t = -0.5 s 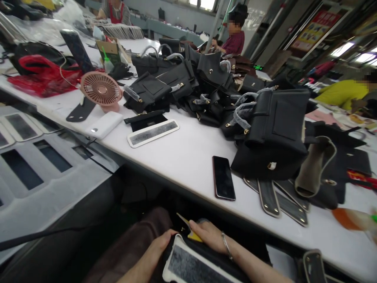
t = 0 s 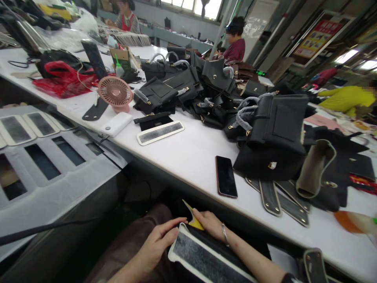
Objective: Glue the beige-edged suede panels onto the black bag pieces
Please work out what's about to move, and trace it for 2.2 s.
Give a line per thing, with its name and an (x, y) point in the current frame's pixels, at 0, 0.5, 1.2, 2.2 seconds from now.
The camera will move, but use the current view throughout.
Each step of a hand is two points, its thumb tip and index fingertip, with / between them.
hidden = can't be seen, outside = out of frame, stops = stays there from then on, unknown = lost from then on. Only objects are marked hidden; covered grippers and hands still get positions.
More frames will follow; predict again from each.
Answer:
black handbag with white-edged base: (209, 258) (208, 255) (202, 249) (219, 269)
yellow notched scraper tool: (195, 219) (196, 215) (188, 211) (191, 230)
left hand: (179, 229)/(186, 221) (177, 228)/(182, 211) (176, 230)/(177, 214) (179, 235)/(184, 219)
right hand: (193, 207)/(200, 229) (183, 201)/(195, 208) (170, 210)/(185, 206) (176, 215)/(190, 220)

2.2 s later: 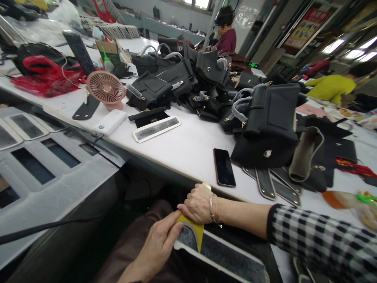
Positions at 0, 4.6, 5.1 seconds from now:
black handbag with white-edged base: (223, 253) (232, 242) (231, 253)
left hand: (183, 226)/(187, 211) (208, 205)/(208, 221) (185, 188)/(198, 190)

